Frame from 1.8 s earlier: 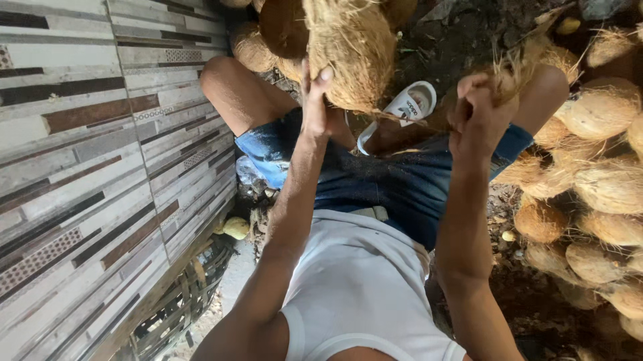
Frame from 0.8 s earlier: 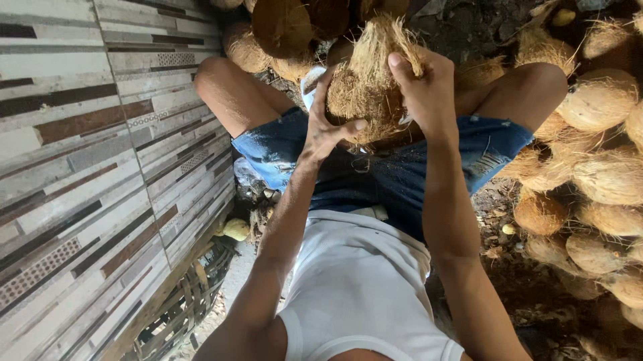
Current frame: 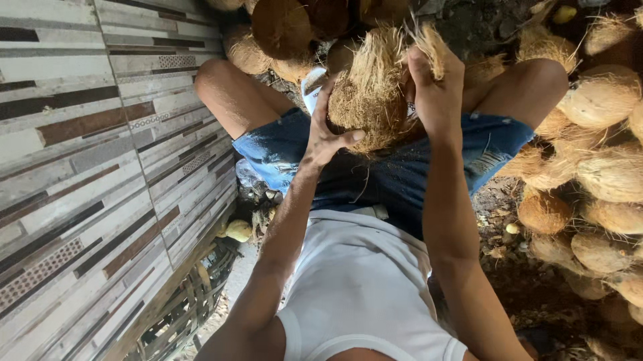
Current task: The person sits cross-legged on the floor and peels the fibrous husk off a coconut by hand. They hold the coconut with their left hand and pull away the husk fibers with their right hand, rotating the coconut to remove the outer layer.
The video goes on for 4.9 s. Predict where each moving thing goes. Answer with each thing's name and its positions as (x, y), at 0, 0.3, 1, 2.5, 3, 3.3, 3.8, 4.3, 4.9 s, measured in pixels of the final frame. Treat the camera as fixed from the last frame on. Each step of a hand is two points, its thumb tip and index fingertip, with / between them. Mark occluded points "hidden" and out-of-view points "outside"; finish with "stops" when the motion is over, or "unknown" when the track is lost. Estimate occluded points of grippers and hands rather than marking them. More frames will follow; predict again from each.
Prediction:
fibrous brown coconut: (370, 95) (371, 98) (369, 84) (364, 94) (365, 94) (363, 94) (367, 95) (362, 94) (354, 92)
tuft of long husk fibers: (431, 50) (406, 45) (442, 42) outside (404, 18) (409, 23) (430, 33) (425, 44) (434, 38)
left hand: (362, 139)/(334, 81) (365, 140)/(337, 81) (360, 131)/(332, 68) (354, 136)/(329, 74) (360, 136)/(331, 73) (349, 134)/(327, 79) (352, 139)/(328, 80) (352, 135)/(325, 78) (346, 133)/(318, 83)
right hand: (413, 56)/(426, 30) (392, 54)/(409, 85) (417, 53)/(430, 15) (405, 42)/(406, 46) (383, 58)/(411, 77) (397, 50)/(400, 75) (418, 60)/(412, 79) (391, 64)/(407, 103) (402, 62)/(421, 93)

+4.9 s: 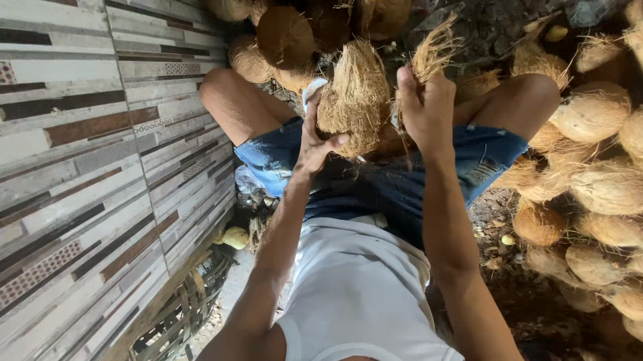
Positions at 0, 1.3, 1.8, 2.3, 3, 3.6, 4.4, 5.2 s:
fibrous brown coconut: (355, 102) (364, 109) (358, 95) (307, 75) (315, 93) (320, 90) (355, 80) (368, 99)
tuft of long husk fibers: (433, 53) (407, 74) (485, 101) (428, 51) (374, 4) outside hidden hidden
left hand: (346, 142)/(321, 93) (360, 150)/(332, 93) (345, 136)/(321, 89) (299, 118)/(279, 82) (309, 131)/(292, 94) (313, 132)/(281, 92) (324, 116)/(314, 68) (336, 114)/(353, 102)
right hand: (403, 75)/(420, 105) (388, 92)/(407, 120) (460, 92)/(441, 105) (597, 100)/(589, 97) (365, 19)/(380, 6) (337, 0)/outside (389, 81)/(384, 42) (422, 85)/(421, 91)

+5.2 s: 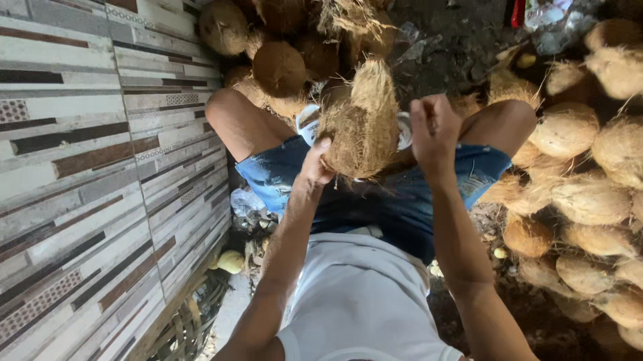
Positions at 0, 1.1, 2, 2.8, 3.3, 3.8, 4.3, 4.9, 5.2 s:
fibrous brown coconut: (360, 123) (351, 139) (355, 141) (352, 140) (356, 133) (346, 133) (337, 130) (348, 141) (350, 142)
left hand: (331, 139)/(346, 126) (327, 158)/(323, 131) (335, 160)/(323, 136) (338, 158)/(315, 124) (343, 161)/(325, 113) (324, 152)/(317, 123) (312, 147)/(316, 119) (332, 164)/(316, 131) (333, 165)/(316, 123)
right hand: (409, 112)/(408, 117) (399, 122)/(405, 107) (388, 151)/(388, 151) (374, 141)/(383, 159) (390, 126)/(398, 144) (381, 147)/(389, 165) (434, 138)/(426, 141) (390, 111)/(387, 113) (373, 122)/(386, 133)

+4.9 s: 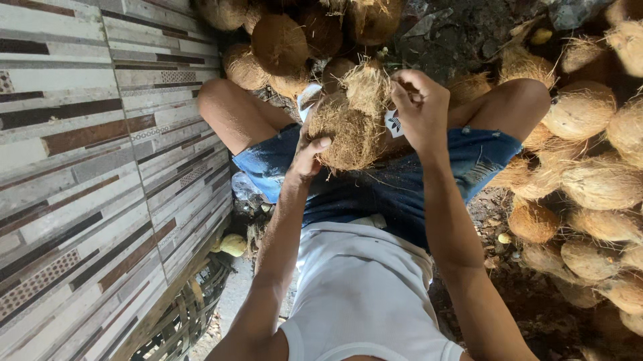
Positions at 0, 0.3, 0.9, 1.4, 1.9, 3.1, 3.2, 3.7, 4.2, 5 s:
small wad of husk fibers: hidden hidden (396, 127) hidden hidden (397, 111) (396, 109) (395, 108) (394, 107) (395, 103)
left hand: (333, 144)/(316, 110) (334, 145)/(316, 101) (322, 142)/(314, 111) (330, 146)/(314, 112) (326, 135)/(322, 107) (330, 142)/(323, 106) (329, 142)/(324, 107) (327, 142)/(318, 100) (328, 132)/(305, 105) (334, 143)/(313, 92)
right hand: (394, 86)/(391, 89) (376, 98)/(390, 110) (398, 103)/(400, 115) (384, 99)/(405, 129) (408, 99)/(404, 125) (400, 84)/(402, 105) (407, 83)/(407, 104) (397, 90)/(400, 91) (385, 120)/(386, 87) (370, 102)/(391, 99)

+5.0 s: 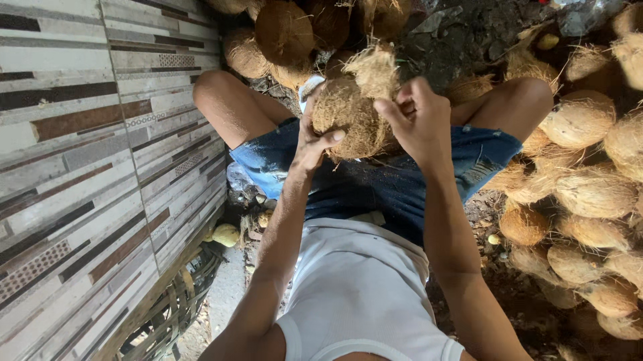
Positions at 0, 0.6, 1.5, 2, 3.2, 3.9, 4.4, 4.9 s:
small wad of husk fibers: (406, 105) (397, 118) hidden hidden (419, 108) (421, 94) (423, 82) (416, 87)
left hand: (340, 143)/(320, 88) (340, 135)/(320, 90) (339, 148)/(327, 97) (351, 149)/(330, 94) (341, 140)/(322, 97) (342, 135)/(322, 92) (323, 137)/(315, 98) (329, 141)/(319, 102)
right hand: (381, 103)/(401, 101) (400, 92)/(396, 110) (428, 79)/(421, 110) (398, 79)/(409, 109) (398, 94)/(402, 117) (372, 87)/(398, 111) (403, 77)/(397, 93) (392, 86)/(393, 56)

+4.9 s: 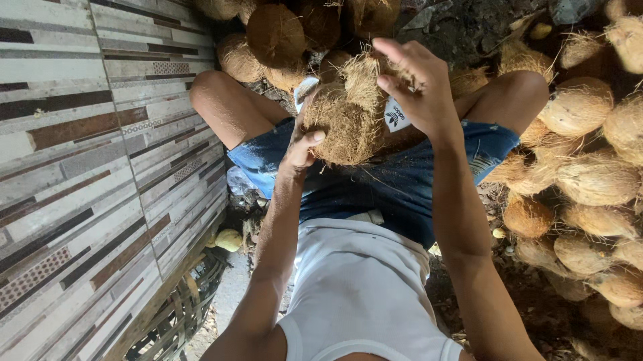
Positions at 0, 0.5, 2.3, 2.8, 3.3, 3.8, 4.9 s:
fibrous brown coconut: (345, 113) (343, 115) (310, 94) (334, 84) (347, 96) (352, 103) (385, 118)
left hand: (323, 138)/(311, 101) (326, 140)/(312, 102) (274, 119)/(294, 100) (325, 122)/(300, 85) (338, 136)/(310, 92) (338, 138)/(314, 90) (335, 115)/(368, 110)
right hand: (379, 78)/(377, 48) (376, 80)/(385, 82) outside (352, 98)/(375, 107) (388, 108)/(390, 129) (409, 105)/(403, 124) (411, 111)/(407, 80)

